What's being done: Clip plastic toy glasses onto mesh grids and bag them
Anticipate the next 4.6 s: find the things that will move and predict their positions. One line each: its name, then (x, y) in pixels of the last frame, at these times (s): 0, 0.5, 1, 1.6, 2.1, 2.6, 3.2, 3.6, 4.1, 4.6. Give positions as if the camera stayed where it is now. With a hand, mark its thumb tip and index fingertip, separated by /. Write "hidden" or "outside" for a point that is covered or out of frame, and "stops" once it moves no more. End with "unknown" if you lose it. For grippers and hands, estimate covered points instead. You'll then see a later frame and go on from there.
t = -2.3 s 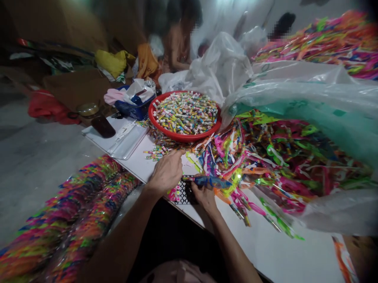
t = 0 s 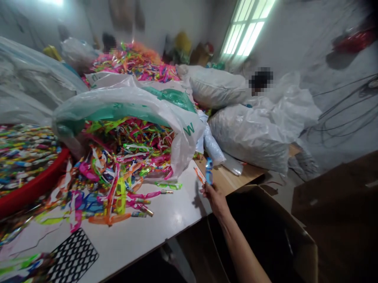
blue toy glasses: (209, 171) (220, 160) (205, 173) (176, 193) (170, 203) (170, 222) (119, 206) (80, 218) hidden hidden
right hand: (205, 181)/(204, 184) (211, 166)/(213, 168) (187, 185)/(188, 184) (147, 210)/(149, 210) (142, 224)/(144, 223) (137, 237)/(132, 238) (98, 250)/(107, 246) (55, 257)/(67, 253) outside/(2, 260) outside

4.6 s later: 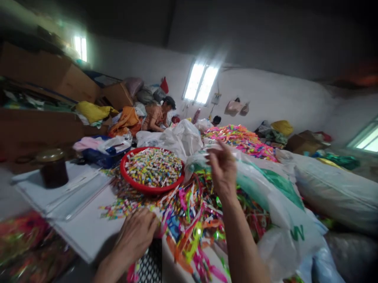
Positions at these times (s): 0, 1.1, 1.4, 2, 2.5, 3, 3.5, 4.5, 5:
pink toy glasses: hidden hidden (181, 233) (125, 265) hidden hidden hidden hidden hidden
left hand: (157, 213)/(157, 221) (153, 209)/(152, 217) (156, 209)/(152, 215) (162, 212)/(154, 211) (158, 213)/(153, 210) (158, 213)/(153, 209) (156, 212)/(152, 209) (150, 202)/(148, 197) unknown
right hand: (211, 153)/(216, 139) (174, 205)/(169, 205) (168, 239)/(164, 237) (145, 256)/(142, 255) (199, 216)/(197, 218) (171, 243)/(164, 233) (155, 253)/(151, 259) (167, 200)/(164, 200) (169, 257)/(163, 249)

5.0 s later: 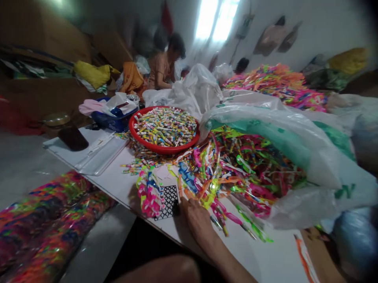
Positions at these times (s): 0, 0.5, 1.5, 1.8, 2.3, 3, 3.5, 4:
orange toy glasses: (181, 189) (196, 179) (156, 219) (156, 219) (156, 219) (156, 219) hidden hidden
orange toy glasses: hidden hidden hidden (202, 159) (187, 195) (187, 181) (155, 221) (155, 221)
yellow-green toy glasses: hidden hidden hidden hidden (212, 189) (212, 189) (212, 189) (202, 198)
right hand: (188, 208)/(181, 201) (179, 205)/(179, 205) (200, 195)/(195, 195) (197, 168)/(196, 170) (188, 194)/(187, 194) (174, 190)/(172, 190) (191, 185)/(188, 186) (179, 199)/(177, 196)

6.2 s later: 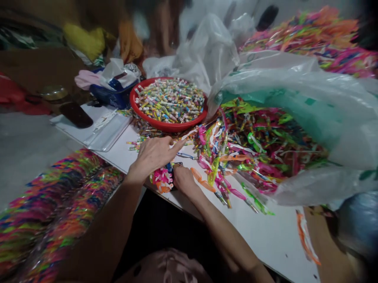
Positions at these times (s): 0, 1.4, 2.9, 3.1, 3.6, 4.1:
yellow-green toy glasses: hidden hidden (218, 166) (229, 170) (214, 188) (177, 176)
left hand: (184, 143)/(172, 149) (180, 143)/(171, 146) (185, 151)/(182, 144) (185, 150)/(182, 145) stops
right hand: (180, 175)/(177, 173) (180, 179)/(176, 176) (226, 157)/(223, 156) (194, 180)/(198, 179) (186, 185)/(185, 182) (205, 195)/(202, 193)

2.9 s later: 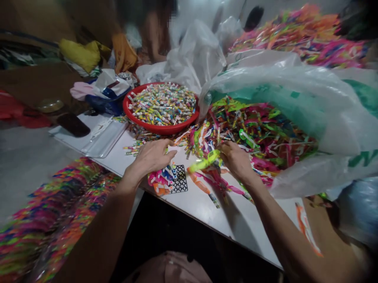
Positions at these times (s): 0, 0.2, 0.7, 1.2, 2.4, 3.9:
yellow-green toy glasses: (204, 163) (209, 164) (200, 183) (165, 175) (165, 175) hidden
orange toy glasses: (201, 183) (201, 183) (201, 183) (194, 178) (171, 183) (171, 183)
left hand: (174, 151)/(172, 145) (174, 150)/(172, 146) (174, 149)/(172, 147) (175, 148)/(172, 147) (176, 148)/(171, 146) (194, 153)/(193, 134)
right hand: (216, 154)/(214, 154) (186, 179)/(190, 178) (180, 185)/(179, 182) (199, 193)/(197, 192) (215, 187)/(211, 185) (204, 155)/(202, 156)

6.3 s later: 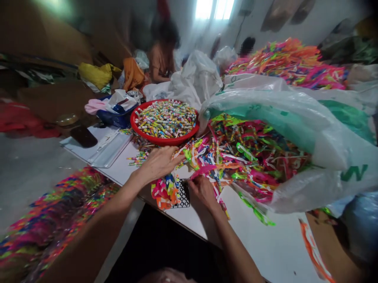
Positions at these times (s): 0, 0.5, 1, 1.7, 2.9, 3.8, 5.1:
pink toy glasses: (203, 171) (178, 175) hidden hidden hidden hidden hidden
orange toy glasses: hidden hidden (194, 144) (190, 180) (174, 197) hidden hidden
pink toy glasses: hidden hidden hidden hidden (204, 176) (169, 184) hidden
blue toy glasses: hidden hidden hidden hidden (201, 161) (206, 160) (183, 193)
left hand: (184, 155)/(181, 149) (180, 159)/(179, 159) (177, 160)/(173, 164) (183, 159)/(175, 165) (185, 162)/(177, 157) (172, 159)/(171, 155) (171, 160)/(172, 154)
right hand: (189, 178)/(191, 182) (184, 177)/(184, 178) (198, 148)/(195, 148) (187, 185)/(184, 184) (192, 187)/(192, 187) (192, 166)/(190, 167) (180, 192)/(178, 190)

